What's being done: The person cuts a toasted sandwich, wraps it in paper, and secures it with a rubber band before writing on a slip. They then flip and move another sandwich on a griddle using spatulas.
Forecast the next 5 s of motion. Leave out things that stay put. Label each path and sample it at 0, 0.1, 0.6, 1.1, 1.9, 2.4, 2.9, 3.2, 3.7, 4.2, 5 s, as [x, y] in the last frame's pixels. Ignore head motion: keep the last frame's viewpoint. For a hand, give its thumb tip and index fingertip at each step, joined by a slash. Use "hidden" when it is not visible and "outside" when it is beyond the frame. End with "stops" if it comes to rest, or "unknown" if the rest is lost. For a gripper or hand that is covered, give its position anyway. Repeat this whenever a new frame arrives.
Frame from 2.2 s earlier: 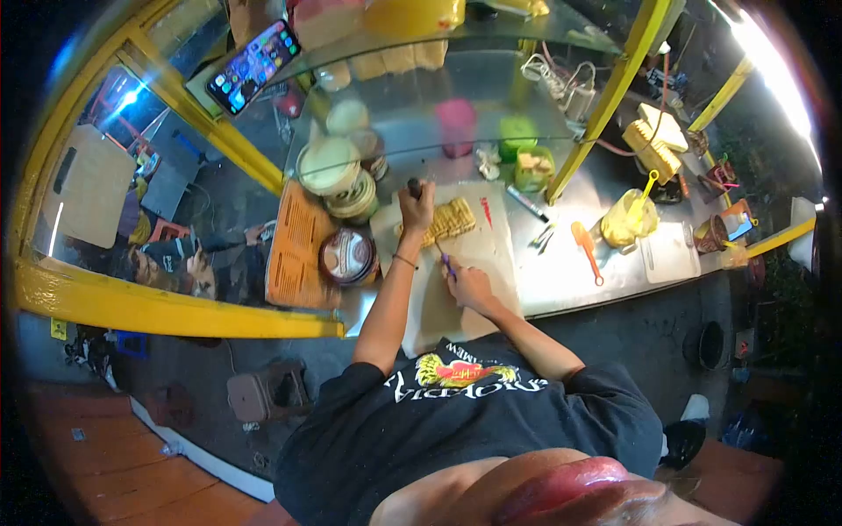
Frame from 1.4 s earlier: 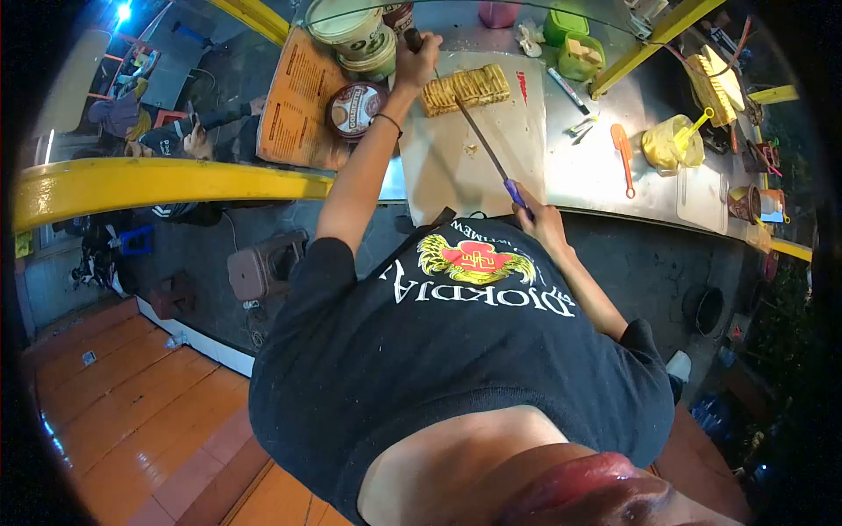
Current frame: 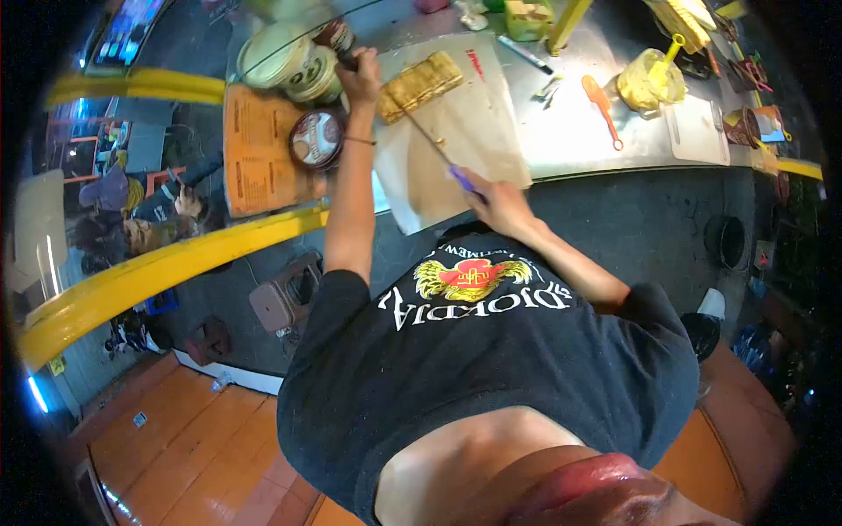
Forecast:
purple-handled knife: [438, 150] [435, 152] [616, 140] [586, 107] stops
dark-handled carving fork: [355, 66] [348, 68] [579, 153] [575, 107] stops
metal spatula with reddish wooden handle: hidden hidden [716, 61] [716, 61] [714, 13] [700, 1] [714, 34] [711, 56] [711, 56] hidden hidden
metal spatula with dark handle: hidden hidden [738, 66] [738, 66] [739, 40] hidden hidden [769, 87] [771, 124] hidden hidden
pale toasted sandwich: [697, 11] [697, 11] [697, 11] [697, 11] [694, 3] outside stops
left hand: [371, 46]/[366, 57] [371, 44]/[369, 54] [645, 201]/[662, 169] [679, 181]/[680, 204] [727, 32]/[713, 28] [717, 11]/[709, 20] [734, 48]/[724, 58] [719, 73]/[727, 81] [511, 214]/[509, 208] [414, 214]/[393, 217] [429, 190]/[413, 172]
right hand: [470, 191]/[464, 173] [464, 185]/[460, 181] [636, 146]/[629, 154] [675, 125]/[670, 124] [734, 29]/[731, 32] unknown

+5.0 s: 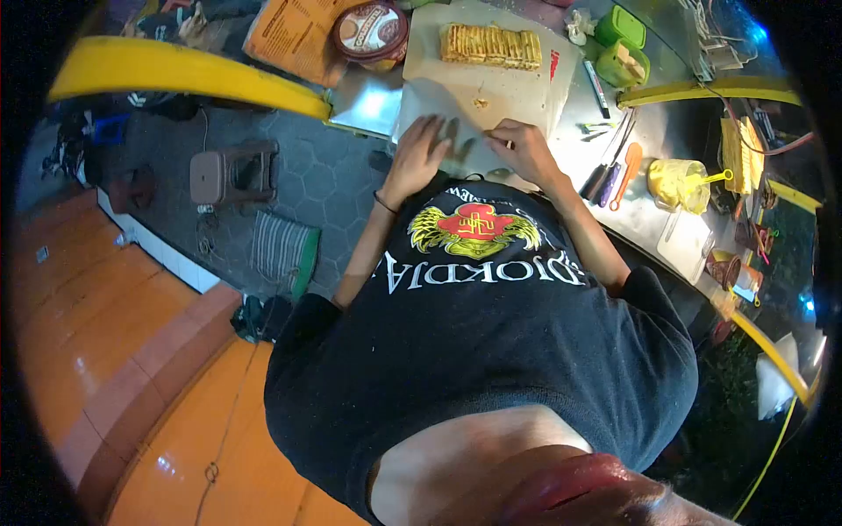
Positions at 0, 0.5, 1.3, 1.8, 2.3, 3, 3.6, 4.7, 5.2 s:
brown wrapping paper sheet: [482, 95] [475, 80] [483, 87] [475, 84] [486, 80] [481, 77] [475, 88] [466, 88] [465, 89]
small green and silver stapler: [595, 129] [595, 129] [595, 129] [595, 129] [595, 129] [595, 129] [595, 129] [577, 118] [544, 115]
left hand: [447, 140]/[442, 115] [410, 112]/[413, 102] [463, 110]/[481, 62] [453, 75]/[429, 61] [545, 76]/[545, 78] [549, 90]/[546, 85] [546, 100]/[545, 97] stops
right hand: [493, 135]/[489, 130] [503, 90]/[511, 88] [513, 118]/[498, 65] [542, 76]/[549, 63] [507, 124]/[541, 103] [539, 127]/[545, 93] [544, 106]/[551, 95] [577, 122]/[587, 109] [544, 121]/[552, 111]

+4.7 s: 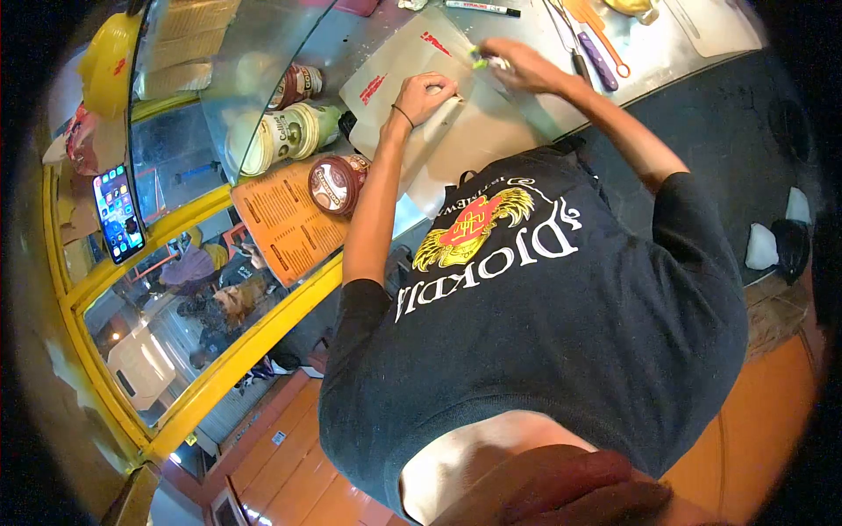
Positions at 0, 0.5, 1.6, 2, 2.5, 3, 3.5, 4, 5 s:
brown wrapping paper sheet: [426, 131] [427, 133] [408, 140] [430, 123] [441, 123] [440, 130] [438, 125] [427, 124] outside
small green and silver stapler: [491, 60] [476, 90] [515, 49] [515, 49] [515, 49] [503, 48] [473, 73] [489, 72] [511, 61]
left hand: [454, 84]/[451, 87] [455, 84]/[452, 84] [395, 171]/[404, 161] [411, 71]/[425, 67] [443, 72]/[440, 67] [456, 67]/[456, 68] [452, 71]/[444, 73] [431, 126]/[401, 99] [428, 140]/[390, 135]
right hand: [494, 66]/[481, 49] [479, 98]/[474, 82] [459, 111]/[455, 106] [444, 91]/[440, 62] [457, 66]/[456, 75] [500, 55]/[494, 34] [461, 82]/[456, 67] [471, 83]/[460, 57] outside/[258, 6]

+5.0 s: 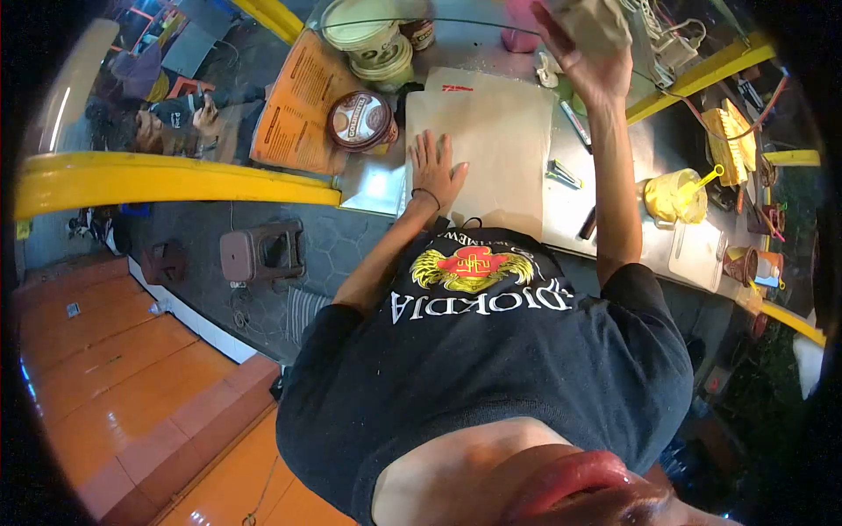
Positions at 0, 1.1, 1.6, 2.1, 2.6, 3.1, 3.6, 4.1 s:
brown wrapping paper sheet: [595, 26] hidden hidden hidden hidden hidden outside outside
metal spatula with reddish wooden handle: hidden [741, 196] [741, 196] [749, 194] [739, 179] [729, 217] [467, 204] [689, 219]
metal spatula with dark handle: hidden [768, 227] [760, 210] [769, 218] [752, 178] [769, 212] [607, 223] [777, 229]
ridged toasted sandwich: [722, 145] [722, 145] [722, 145] [722, 145] [720, 143] [729, 164] [475, 160] [463, 160]
left hand: [464, 165]/[445, 134] [643, 232]/[640, 227] [704, 280]/[702, 284] [748, 204]/[742, 213] [742, 203]/[727, 201] [719, 261]/[703, 256] [467, 210]/[454, 210] [683, 224]/[686, 207]
right hand: [620, 23]/[579, 4] [706, 203]/[700, 190] [769, 211]/[766, 213] [771, 213]/[766, 206] [747, 160]/[739, 155] [768, 183]/[755, 178] [631, 213]/[620, 204] [772, 232]/[770, 226]

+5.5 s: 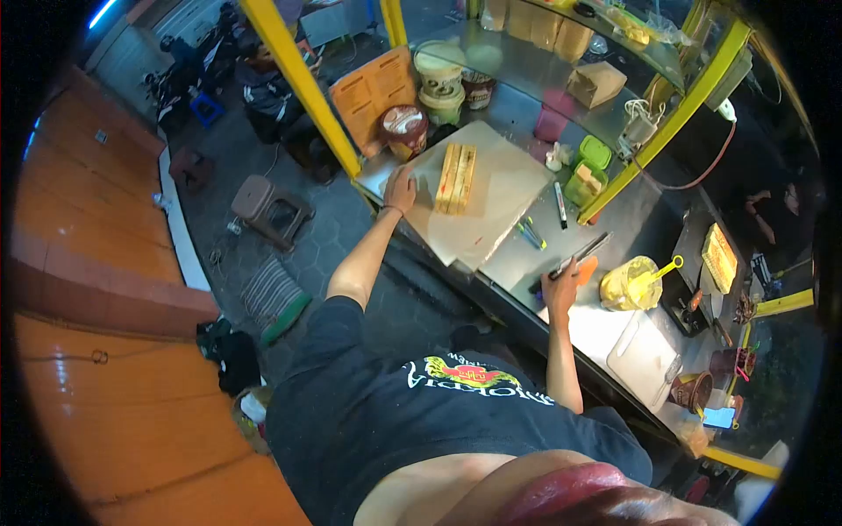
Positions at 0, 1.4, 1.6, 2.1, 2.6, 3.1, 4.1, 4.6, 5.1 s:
purple-handled knife: [574, 262] [479, 221] [475, 223] [518, 191] [495, 210] [491, 211] [492, 223] [492, 236] [492, 233]
dark-handled carving fork: [575, 256] [419, 184] [420, 192] [447, 176] [453, 168] [446, 175] [464, 172] stops
ridged toasted sandwich: [455, 179] [458, 180] [458, 181] [495, 166] [491, 167] stops
left hand: [410, 176]/[410, 163] [422, 193]/[426, 189] [419, 198]/[422, 202] [453, 184]/[454, 178] [446, 179]/[453, 167] [434, 179]/[443, 173] [455, 173]/[460, 172] [451, 177]/[456, 177] [450, 177]/[455, 178]
right hand: [544, 273]/[577, 255] [477, 219]/[474, 222] [475, 224]/[467, 229] [512, 200]/[516, 208] [487, 231]/[495, 223] [487, 230]/[492, 225] [483, 243]/[493, 244] [484, 260]/[493, 260] [485, 247]/[494, 248]

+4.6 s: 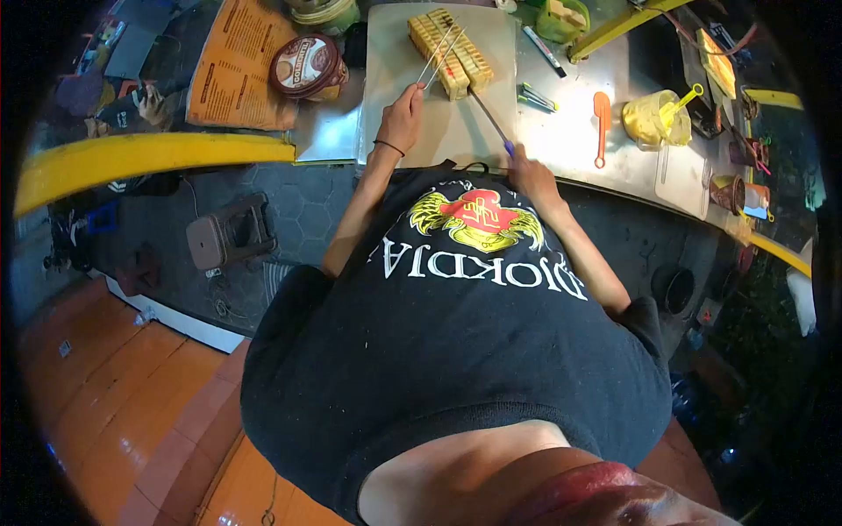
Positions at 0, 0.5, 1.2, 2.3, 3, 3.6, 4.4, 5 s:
purple-handled knife: [493, 121] [490, 116] [506, 122] [491, 89] [532, 150] [523, 81] [530, 104] [501, 65]
dark-handled carving fork: [425, 79] [426, 79] [416, 94] [434, 95] [442, 70] [417, 78] outside outside
ridged toasted sandwich: [450, 53] [451, 53] [454, 50] [444, 53] [473, 54] [464, 34] [489, 21] [456, 26]
left hand: [419, 90]/[421, 84] [420, 92]/[421, 87] [409, 109]/[411, 99] [443, 92]/[434, 76] [443, 87]/[439, 68] [425, 100]/[417, 81] outside outside
right hand: [511, 160]/[518, 153] [500, 143]/[509, 137] [527, 158]/[535, 153] [502, 103]/[497, 84] [548, 193]/[542, 176] [533, 115]/[532, 98] [541, 151]/[544, 137] [504, 92]/[511, 78]

